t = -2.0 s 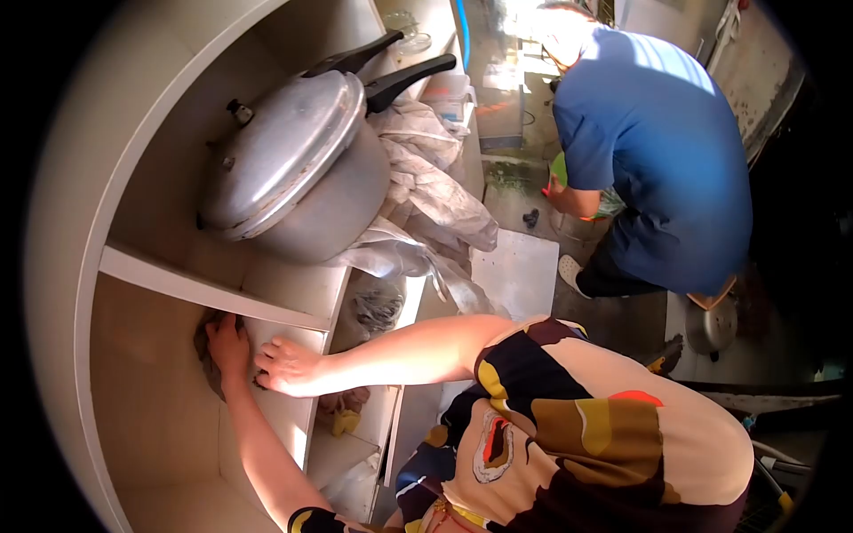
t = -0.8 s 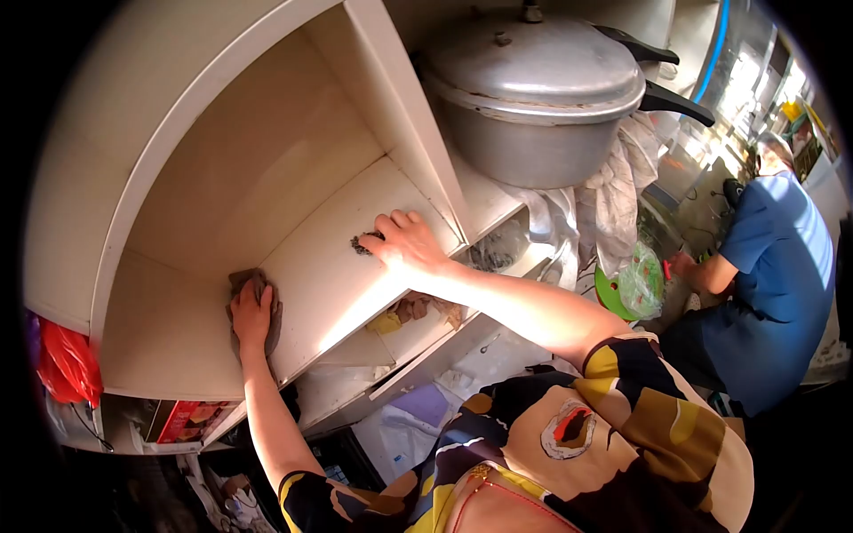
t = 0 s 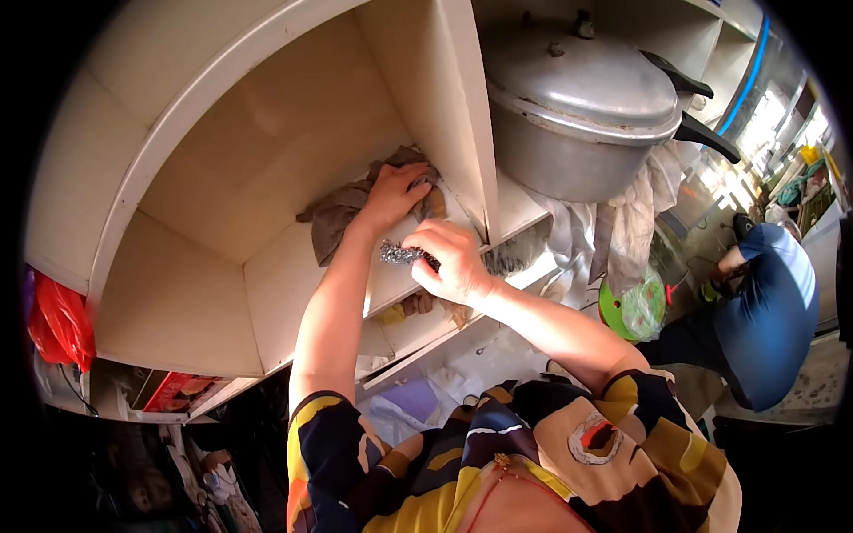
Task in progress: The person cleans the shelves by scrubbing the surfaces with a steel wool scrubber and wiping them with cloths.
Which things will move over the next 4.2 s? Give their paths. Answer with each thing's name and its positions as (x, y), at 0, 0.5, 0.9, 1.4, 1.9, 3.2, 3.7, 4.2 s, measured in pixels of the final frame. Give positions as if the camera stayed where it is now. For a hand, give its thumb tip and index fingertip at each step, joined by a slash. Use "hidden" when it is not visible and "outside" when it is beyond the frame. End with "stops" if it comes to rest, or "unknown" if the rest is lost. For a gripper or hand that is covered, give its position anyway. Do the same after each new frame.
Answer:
gray-brown cleaning cloth with yellow patches: (357, 204) (334, 237) (396, 226) (389, 234) (342, 228) stops
steel wool scrubber: (403, 253) (406, 307) (447, 306) (447, 328) (454, 285) (449, 206) (450, 202) (431, 174)
left hand: (428, 188)/(425, 169) (379, 215)/(378, 198) (453, 195)/(446, 179) (365, 217)/(362, 197) (439, 217)/(441, 202) (435, 222)/(445, 212) (439, 217)/(442, 212) (422, 184)/(428, 171)
right hand: (422, 255)/(413, 244) (426, 309)/(413, 299) (466, 310)/(456, 298) (472, 330)/(459, 319) (480, 290)/(466, 278) (437, 101)/(456, 79) (439, 107)/(455, 81) (444, 113)/(461, 76)

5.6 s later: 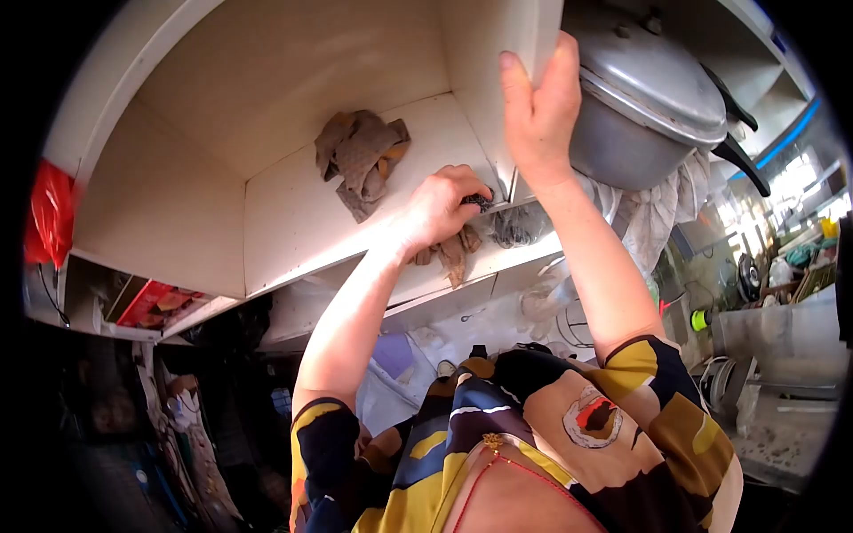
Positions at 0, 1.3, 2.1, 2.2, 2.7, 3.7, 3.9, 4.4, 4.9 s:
gray-brown cleaning cloth with yellow patches: (360, 157) (360, 157) (360, 157) (360, 157) (360, 157) (360, 157) (360, 157) (437, 111) (427, 174)
steel wool scrubber: (478, 201) (492, 160) (454, 90) (468, 68) (467, 79) (310, 191) (234, 229) (255, 208) (255, 208)
left hand: (470, 200)/(479, 185) (503, 173)/(496, 158) (474, 103)/(468, 77) (480, 97)/(474, 66) (483, 108)/(477, 70) (304, 201)/(306, 177) (283, 202)/(268, 191) (475, 130)/(459, 99) (443, 198)/(433, 176)
right hand: (504, 53)/(529, 31) (543, 65)/(529, 42) (545, 77)/(523, 52) (544, 76)/(523, 52) (545, 81)/(523, 54) (540, 88)/(530, 60) (542, 88)/(531, 58) (533, 95)/(527, 70) (533, 92)/(527, 70)

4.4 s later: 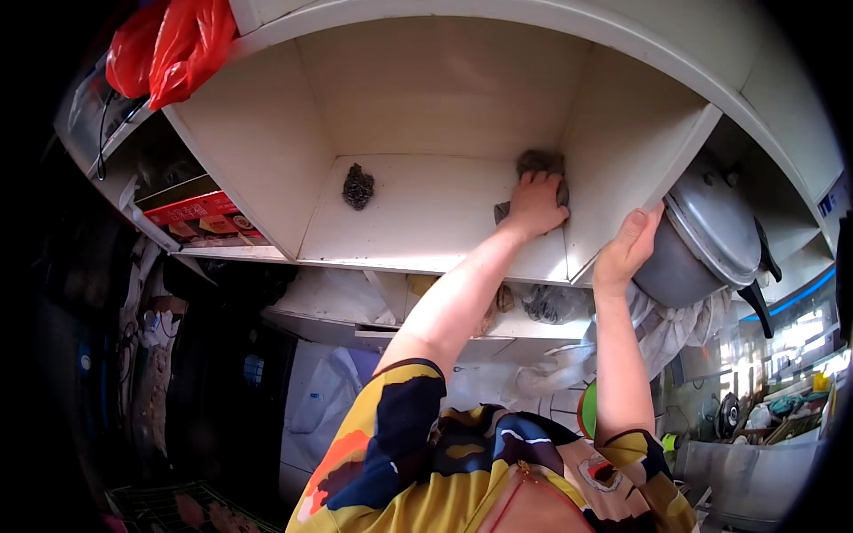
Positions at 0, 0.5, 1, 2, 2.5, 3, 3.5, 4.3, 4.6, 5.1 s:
gray-brown cleaning cloth with yellow patches: (536, 180) (514, 231) (325, 231) (316, 250) (300, 298) (318, 295) (298, 317) (268, 314) (251, 307) (239, 309)
steel wool scrubber: (357, 187) (357, 187) (357, 187) (357, 187) (347, 199) (509, 256) (473, 272) (405, 262) (302, 255) (307, 255)
left hand: (561, 210)/(557, 177) (522, 257)/(521, 235) (336, 255)/(331, 238) (315, 275)/(309, 260) (297, 304)/(289, 301) (304, 301)/(298, 294) (287, 322)/(279, 316) (259, 319)/(252, 312) (243, 312)/(239, 306) (233, 314)/(230, 309)
right hand: (639, 210)/(637, 186) (639, 207)/(637, 186) (642, 208)/(635, 187) (393, 192)/(381, 171) (361, 202)/(346, 188) (526, 275)/(507, 248) (483, 284)/(477, 264) (418, 269)/(408, 249) (318, 261)/(315, 248) (317, 261)/(321, 248)

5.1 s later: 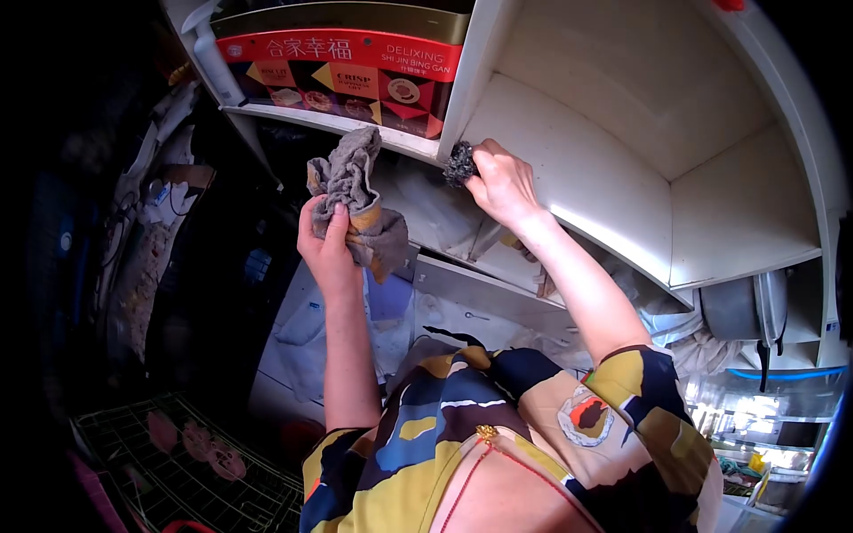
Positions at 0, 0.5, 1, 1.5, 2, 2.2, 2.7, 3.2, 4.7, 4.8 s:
gray-brown cleaning cloth with yellow patches: (357, 200) (364, 200) (370, 191) (368, 191) (368, 204) (362, 211) (453, 210) (457, 203) (614, 118) (613, 117)
steel wool scrubber: (460, 164) (468, 154) (470, 141) (494, 89) (499, 80) (498, 74) (532, 87) (524, 87) (643, 200) (648, 203)
left hand: (338, 204)/(331, 195) (347, 199)/(341, 189) (352, 191)/(345, 182) (348, 195)/(342, 184) (344, 215)/(333, 199) (344, 224)/(333, 209) (432, 226)/(420, 216) (435, 215)/(425, 203) (613, 126)/(628, 119) (609, 131)/(625, 128)
right hand: (470, 175)/(482, 163) (490, 168)/(470, 148) (489, 164)/(471, 149) (507, 102)/(494, 91) (505, 96)/(498, 85) (506, 86)/(501, 78) (529, 99)/(526, 96) (531, 101)/(523, 92) (634, 215)/(637, 197) (638, 216)/(641, 199)

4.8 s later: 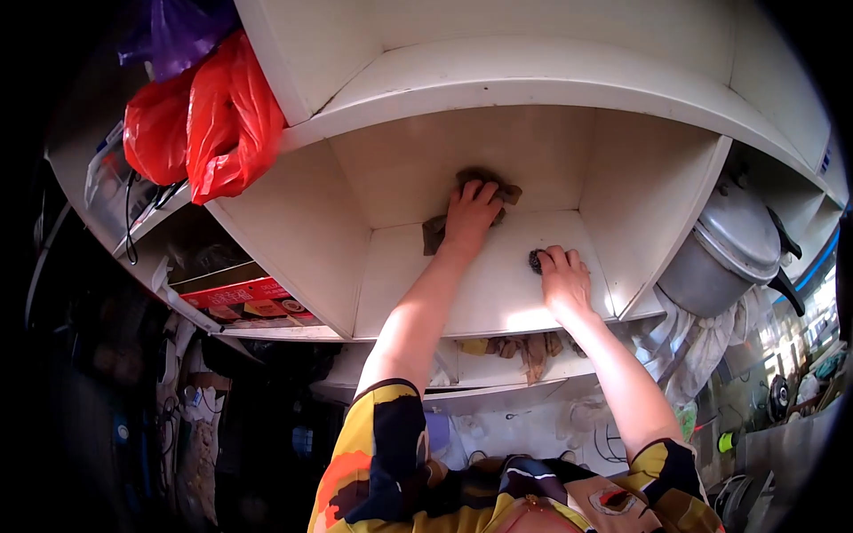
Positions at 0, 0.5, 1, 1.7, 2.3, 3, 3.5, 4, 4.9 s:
gray-brown cleaning cloth with yellow patches: (475, 201) (398, 223) (399, 192) (380, 183) (330, 147) (348, 134) (358, 171) (554, 112) (377, 145)
left hand: (480, 216)/(492, 202) (389, 217)/(380, 206) (372, 190)/(363, 191) (314, 142)/(303, 128) (336, 129)/(297, 120) (367, 138)/(358, 118) (367, 98)/(349, 82) (576, 104)/(580, 74) (388, 123)/(385, 96)

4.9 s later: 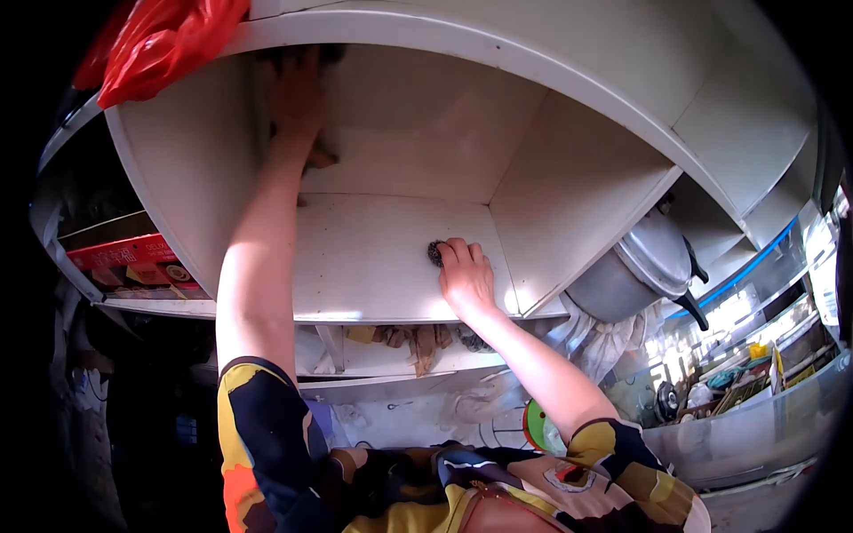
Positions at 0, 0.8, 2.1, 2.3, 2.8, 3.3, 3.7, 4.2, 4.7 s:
gray-brown cleaning cloth with yellow patches: (304, 100) (436, 214) (320, 216) (318, 217) (315, 216) (313, 217) (313, 216) (315, 213) (348, 251)
steel wool scrubber: (436, 253) (480, 257) (439, 239) (444, 228) (444, 230) (453, 228) (452, 228) (415, 225) (415, 202)
left hand: (323, 78)/(331, 49) (468, 217)/(472, 214) (334, 241)/(328, 207) (332, 247)/(328, 210) (333, 249)/(328, 213) (333, 251)/(327, 214) (333, 249)/(327, 213) (336, 244)/(329, 207) (389, 286)/(391, 260)
right hand: (448, 270)/(444, 247) (483, 272)/(484, 250) (452, 255)/(440, 243) (459, 240)/(450, 233) (463, 237)/(454, 232) (469, 233)/(457, 227) (460, 236)/(451, 232) (435, 234)/(421, 223) (421, 211)/(407, 203)

